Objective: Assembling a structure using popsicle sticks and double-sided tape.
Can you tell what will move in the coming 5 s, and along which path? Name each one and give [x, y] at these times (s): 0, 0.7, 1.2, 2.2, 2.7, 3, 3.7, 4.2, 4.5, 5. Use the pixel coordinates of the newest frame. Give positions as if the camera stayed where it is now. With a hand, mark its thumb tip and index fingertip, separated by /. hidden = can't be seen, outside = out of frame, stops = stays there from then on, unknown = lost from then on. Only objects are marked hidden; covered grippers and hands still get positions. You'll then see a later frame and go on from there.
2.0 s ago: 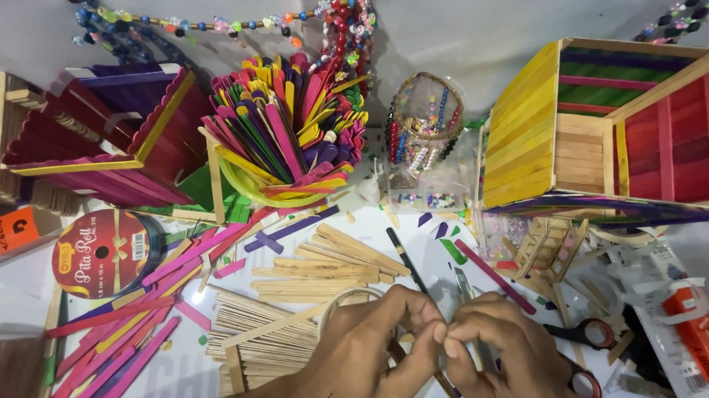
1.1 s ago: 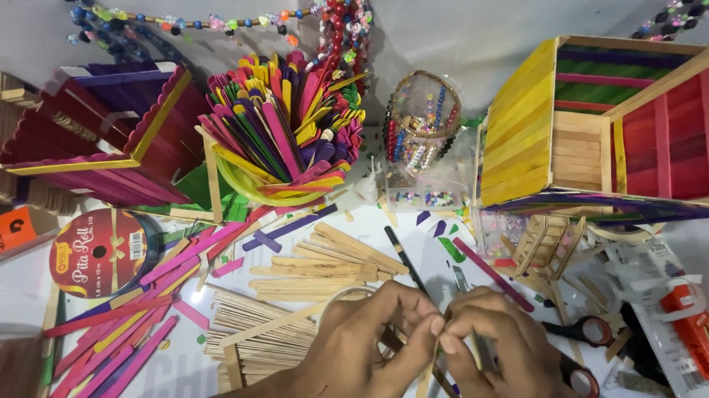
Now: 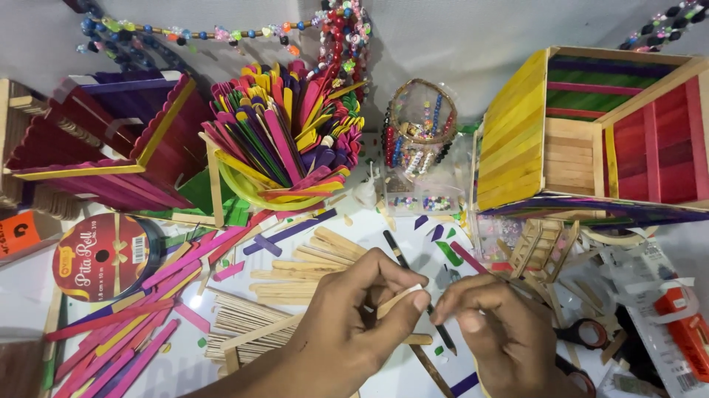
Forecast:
plain wooden popsicle stick: [397, 302] [389, 303] [387, 302] [366, 282] [367, 279] [395, 279] [414, 313] [385, 293] [368, 277] [375, 281]
yellow craft knife: [469, 324] [469, 324] [469, 324] [469, 324] [469, 324] [469, 324] [469, 324] [469, 324] [469, 324] [478, 342]
left hand: [424, 296]/[419, 293] [419, 289]/[418, 300] [418, 289]/[417, 297] [400, 270]/[391, 284] [400, 269]/[408, 272] [409, 277]/[418, 273] [429, 315]/[433, 310] [404, 295]/[410, 300] [401, 267]/[391, 283] [404, 276]/[394, 287]
right hand: [466, 309]/[458, 315] [465, 309]/[466, 321] [456, 312]/[428, 302] [430, 302]/[438, 292] [427, 327]/[407, 310] [438, 294]/[427, 267] [458, 308]/[451, 298] [464, 289]/[448, 271] [402, 355]/[421, 330] [469, 339]/[477, 309]

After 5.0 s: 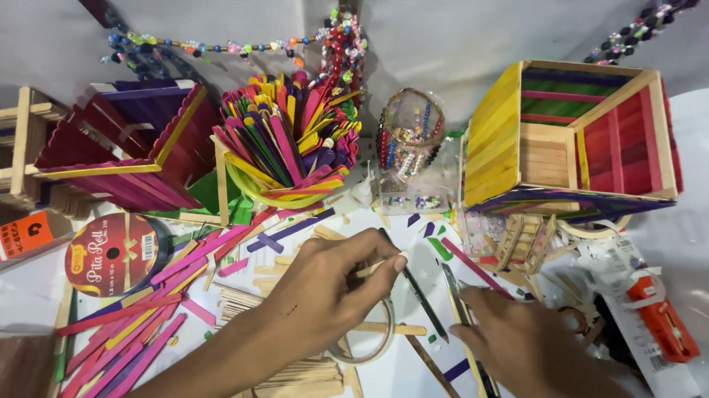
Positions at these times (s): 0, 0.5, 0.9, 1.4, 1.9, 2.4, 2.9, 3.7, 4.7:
plain wooden popsicle stick: [373, 269] [380, 275] [395, 288] [397, 306] [396, 313] [397, 316] [397, 319] [405, 314] [397, 343]
yellow craft knife: [468, 329] [479, 306] [451, 288] [441, 301] [444, 307] [444, 312] [444, 312] [453, 319] [499, 288]
left hand: [399, 263]/[390, 275] [405, 267]/[417, 264] [413, 278]/[414, 284] [436, 310]/[414, 299] [434, 314]/[418, 308] [437, 317]/[420, 312] [437, 317]/[411, 318] [432, 313]/[429, 303] [448, 342]/[430, 337]
right hand: [461, 331]/[467, 303] [472, 312]/[452, 264] [451, 307]/[433, 253] [443, 316]/[427, 277] [449, 325]/[427, 282] [449, 332]/[429, 288] [448, 329]/[429, 291] [461, 335]/[447, 284] [499, 297]/[494, 257]

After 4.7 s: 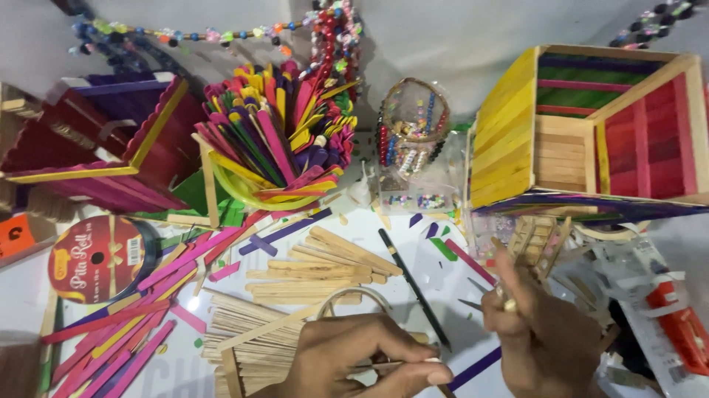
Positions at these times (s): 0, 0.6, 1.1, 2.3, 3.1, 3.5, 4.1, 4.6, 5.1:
plain wooden popsicle stick: [393, 365] [388, 316] [395, 321] [436, 343] stops
yellow craft knife: [507, 301] [467, 303] [469, 325] [481, 355] stops
left hand: [450, 366]/[430, 359] [398, 283]/[417, 277] [396, 283]/[407, 283] [433, 325]/[418, 321] [435, 326]/[425, 326] stops
right hand: [507, 307]/[503, 262] [470, 314]/[442, 281] [472, 319]/[467, 307] [473, 353]/[463, 327] [475, 352]/[468, 330] [479, 352]/[471, 328] [476, 349]/[467, 329] [475, 350]/[467, 324] [471, 348]/[465, 322]

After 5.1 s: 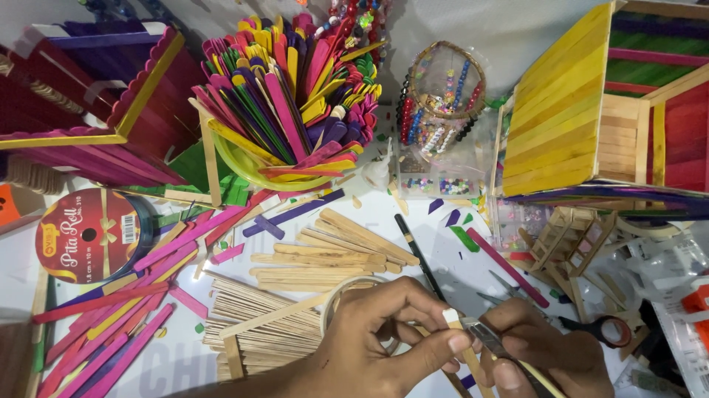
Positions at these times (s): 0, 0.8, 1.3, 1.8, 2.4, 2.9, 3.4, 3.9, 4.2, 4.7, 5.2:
plain wooden popsicle stick: [469, 354] [467, 353] [466, 354] [467, 356] [466, 356] [465, 358] [462, 356] [460, 354] [459, 354] [455, 357] [449, 346]
yellow craft knife: [515, 365] [515, 364] [516, 366] [516, 366] [517, 369] [506, 368] [515, 368] [520, 364] [521, 365] [545, 355] [527, 347]
left hand: [467, 334]/[447, 331] [465, 333]/[447, 329] [466, 332]/[448, 328] [466, 335]/[448, 331] [466, 336]/[448, 330] [464, 337]/[451, 326] [463, 337]/[446, 329] [467, 336]/[450, 328] [466, 335]/[449, 328] [466, 342]/[452, 339] [455, 357]/[455, 346]
right hand: [504, 358]/[500, 331] [499, 359]/[499, 328] [504, 359]/[497, 333] [502, 357]/[492, 334] [498, 362]/[502, 328] [497, 381]/[493, 338] [498, 364]/[493, 340] [502, 366]/[499, 316] [498, 359]/[495, 317] [507, 336]/[490, 346] [465, 329]/[491, 322]

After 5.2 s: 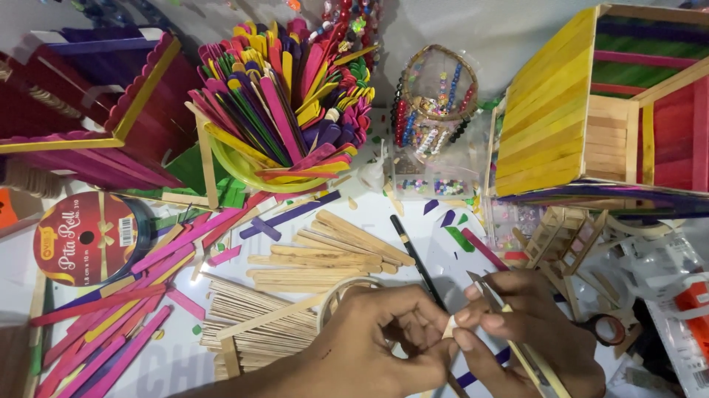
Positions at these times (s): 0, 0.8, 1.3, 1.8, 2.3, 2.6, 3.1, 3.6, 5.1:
plain wooden popsicle stick: [445, 343] [435, 317] [455, 355] [466, 373] [471, 384] [470, 383] [464, 360] [414, 280] [452, 358]
roll of white double-sided tape: [356, 315] [356, 315] [356, 315] [356, 315] [356, 315] [356, 315] [356, 315] [356, 315] [459, 349]
yellow craft knife: [518, 341] [439, 289] stops
left hand: [451, 354]/[451, 343] [448, 317]/[435, 317] [466, 356]/[455, 356] [461, 376]/[454, 375] [460, 381]/[450, 381] [461, 384]/[456, 384] [467, 359]/[450, 365] [421, 285]/[416, 279] [433, 345]/[436, 309]
right hand: [460, 326]/[486, 318] [455, 283]/[430, 251] [480, 354]/[481, 334] [491, 381]/[488, 359] [500, 388]/[487, 368] [498, 349]/[474, 353] [500, 375]/[471, 343] [493, 308]/[465, 283] [477, 320]/[489, 290]

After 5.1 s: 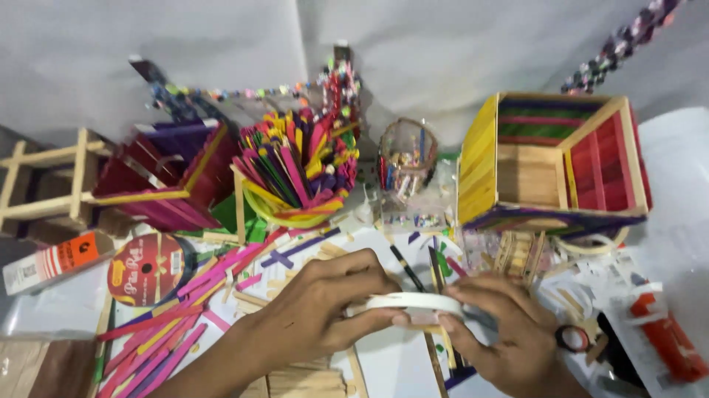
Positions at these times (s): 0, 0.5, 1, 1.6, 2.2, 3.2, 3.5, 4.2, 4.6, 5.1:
plain wooden popsicle stick: [415, 326] [365, 287] [355, 265] [346, 297] [340, 263] [391, 306] [391, 303] [389, 301] [378, 312] [369, 301]
roll of white double-sided tape: [412, 310] [411, 292] [397, 276] [395, 286] [398, 275] [393, 273] [386, 265] [385, 271] [392, 283] [392, 290]
left hand: [400, 315]/[405, 296] [388, 298]/[401, 264] [386, 270]/[397, 249] [387, 289]/[387, 264] [389, 269]/[371, 236] [391, 312]/[389, 292] [394, 310]/[393, 288] [390, 300]/[395, 296] [401, 311]/[390, 316] [405, 316]/[396, 326]
right hand: [444, 313]/[450, 289] [435, 314]/[451, 282] [420, 295]/[443, 274] [413, 301]/[439, 285] [433, 305]/[434, 292] [424, 301]/[436, 268] [417, 296]/[417, 285] [412, 299]/[413, 290] [416, 302]/[419, 303] [424, 308]/[426, 311]

